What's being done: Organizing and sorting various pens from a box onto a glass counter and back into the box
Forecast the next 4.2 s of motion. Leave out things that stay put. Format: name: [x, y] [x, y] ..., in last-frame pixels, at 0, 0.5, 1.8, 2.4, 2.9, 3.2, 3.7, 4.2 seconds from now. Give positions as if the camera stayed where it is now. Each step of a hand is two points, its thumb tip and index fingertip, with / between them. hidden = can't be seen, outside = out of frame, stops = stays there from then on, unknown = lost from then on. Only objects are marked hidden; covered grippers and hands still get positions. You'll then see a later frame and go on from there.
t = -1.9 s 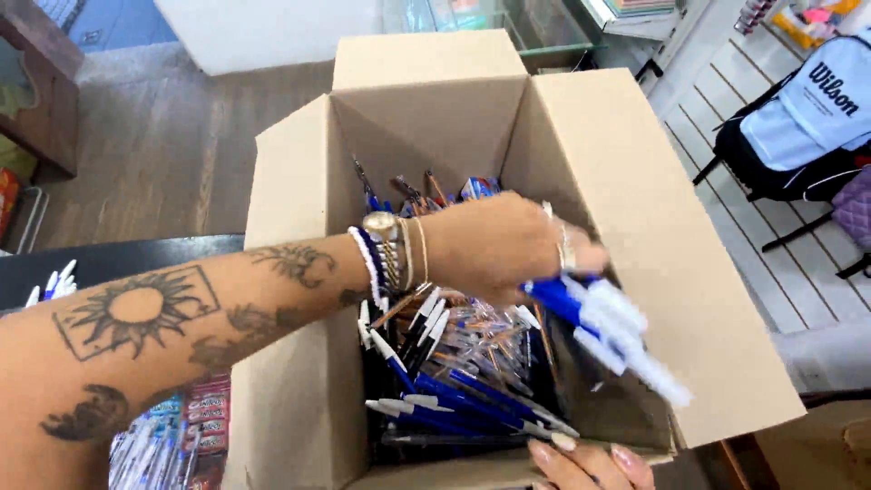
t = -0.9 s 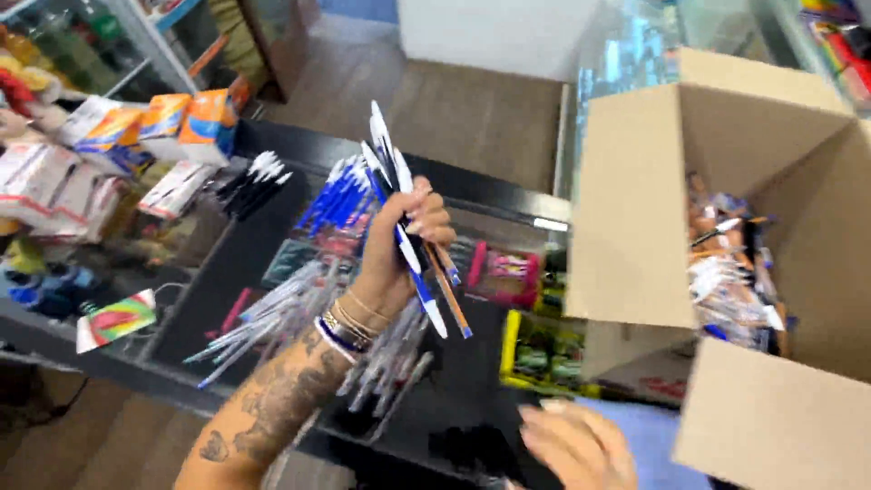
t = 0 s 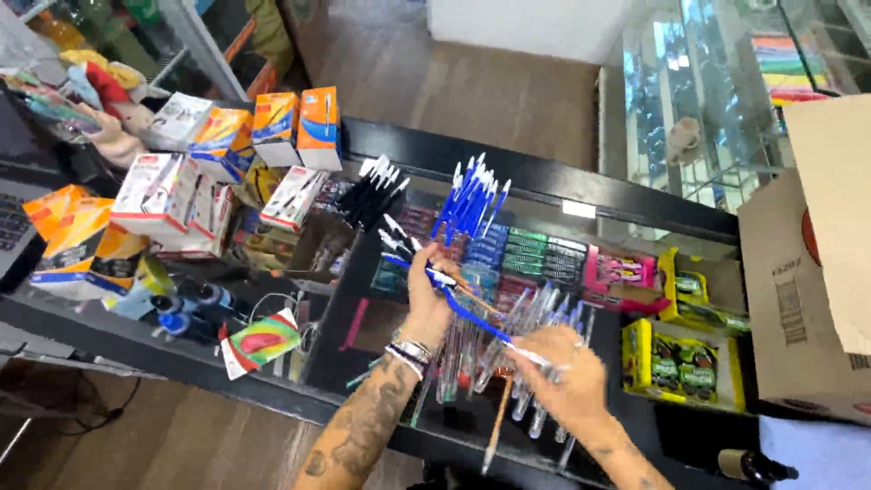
handful of assorted pens: [429, 272] [426, 273] [387, 254] [384, 247] [402, 245] [411, 246] [411, 254] [412, 256]
blue pen with white cap: [493, 331] [512, 236] hidden hidden hidden hidden hidden hidden
blue pen with white cap: hidden hidden [453, 278] [491, 223] [464, 216] hidden hidden hidden
few blue pens with white caps: hidden hidden hidden hidden hidden [443, 211] [401, 229] [410, 237]
left hand: [441, 246]/[431, 259] [443, 252]/[434, 262] [403, 236]/[396, 243] [406, 239]/[401, 249] [408, 250]/[409, 240] [414, 260]/[405, 238] [404, 276]/[407, 241] [405, 276]/[409, 244]
right hand: [514, 350]/[514, 339] [517, 211]/[519, 223] [476, 278]/[479, 270] [497, 193]/[511, 191] [404, 257]/[402, 256] [467, 208]/[459, 212] [415, 237]/[421, 228] [432, 239]/[435, 228]

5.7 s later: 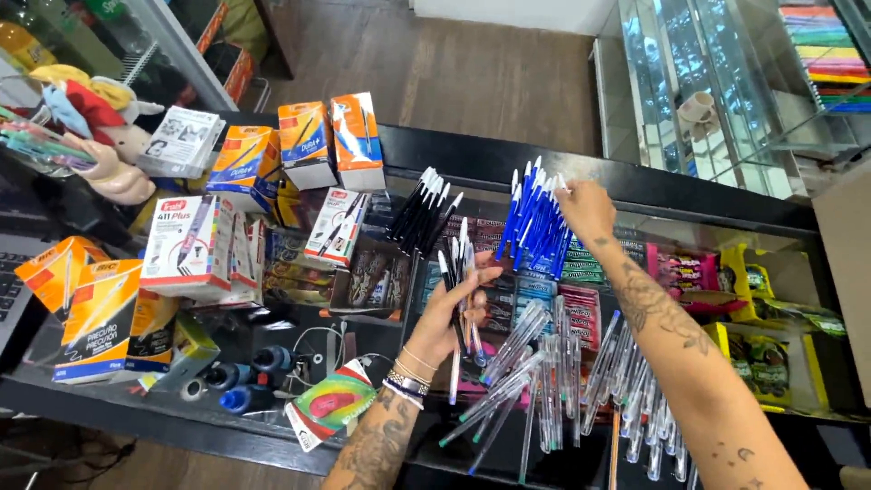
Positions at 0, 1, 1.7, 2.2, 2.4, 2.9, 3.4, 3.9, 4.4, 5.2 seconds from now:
handful of assorted pens: [460, 293] [471, 306] [467, 303] [475, 297] [474, 292] [465, 295] [465, 294] [479, 285] [444, 309] [436, 311]
few blue pens with white caps: [559, 218] [576, 242] stops
bunch of black pens with white caps: hidden hidden hidden hidden hidden hidden hidden [487, 269] [452, 212] [435, 218]
black pen with white cap: hidden hidden hidden hidden [498, 258] [460, 245] [484, 275] [484, 275] [484, 275] [483, 259]
left hand: [479, 275]/[486, 263] [503, 287]/[500, 305] [512, 312]/[493, 294] [506, 303]/[489, 320] [502, 292]/[492, 310] [460, 269]/[491, 292] [490, 283]/[485, 294] [501, 301]/[488, 276] [453, 267]/[449, 266] [425, 267]/[428, 268]
right hand: [554, 190]/[568, 195] [562, 184]/[564, 189] [460, 292]/[458, 288] [470, 258]/[474, 267] [481, 222]/[482, 227] [519, 248]/[523, 252] [472, 347]/[480, 299] [485, 250]/[478, 254] [451, 197]/[443, 205] [485, 262]/[491, 254]

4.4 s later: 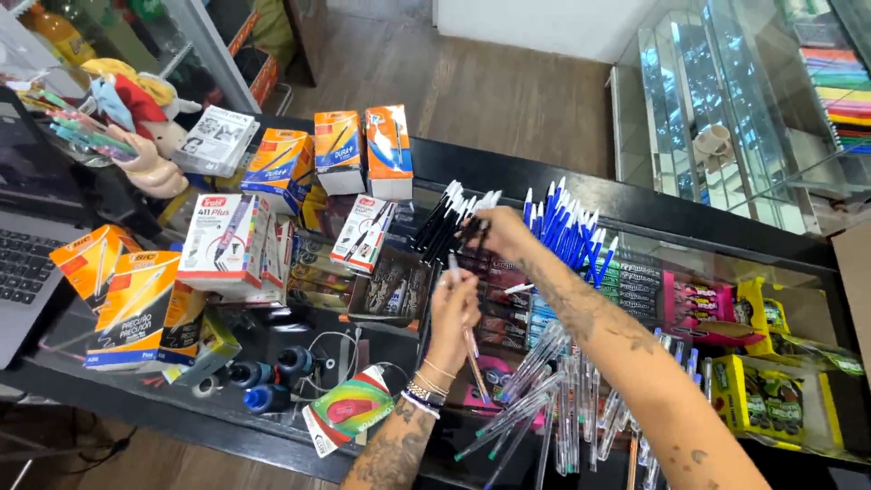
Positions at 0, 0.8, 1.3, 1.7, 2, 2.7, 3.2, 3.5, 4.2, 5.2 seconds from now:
handful of assorted pens: [464, 320] [453, 321] [458, 322] [462, 326] [462, 326] [479, 313] [507, 262] [537, 278] [642, 273] [664, 266]
bunch of black pens with white caps: [475, 225] [456, 229] stops
black pen with white cap: [524, 287] [515, 273] [488, 251] [465, 232] [478, 233] stops
left hand: [476, 278]/[472, 277] [446, 276]/[448, 278] [453, 277]/[463, 271] [461, 281]/[475, 272] [463, 282]/[478, 270] [492, 268]/[506, 264] [487, 201]/[537, 217] [470, 225]/[566, 235] [644, 293]/[649, 258] [681, 288]/[636, 296]
right hand: [474, 209]/[466, 217] [506, 276]/[512, 268] [482, 242]/[496, 226] [463, 228]/[473, 214] [515, 229]/[521, 213] [582, 246]/[588, 233] [609, 265]/[617, 255] [592, 293]/[544, 299] [775, 481]/[793, 449] outside

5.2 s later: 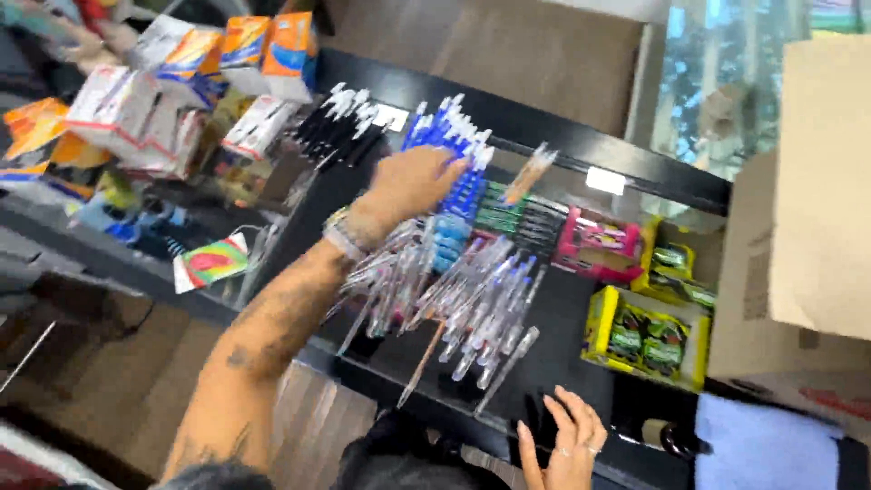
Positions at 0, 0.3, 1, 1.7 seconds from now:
orange pen with clear cap: [423, 361] [423, 361] [511, 289] [584, 202]
left hand: [468, 162]/[446, 176] [291, 252]/[293, 253] [288, 288]/[297, 276] [300, 300]/[300, 283]
right hand: [523, 424]/[545, 397] [455, 400]/[428, 383] [507, 259]/[509, 256] [547, 225]/[574, 211]

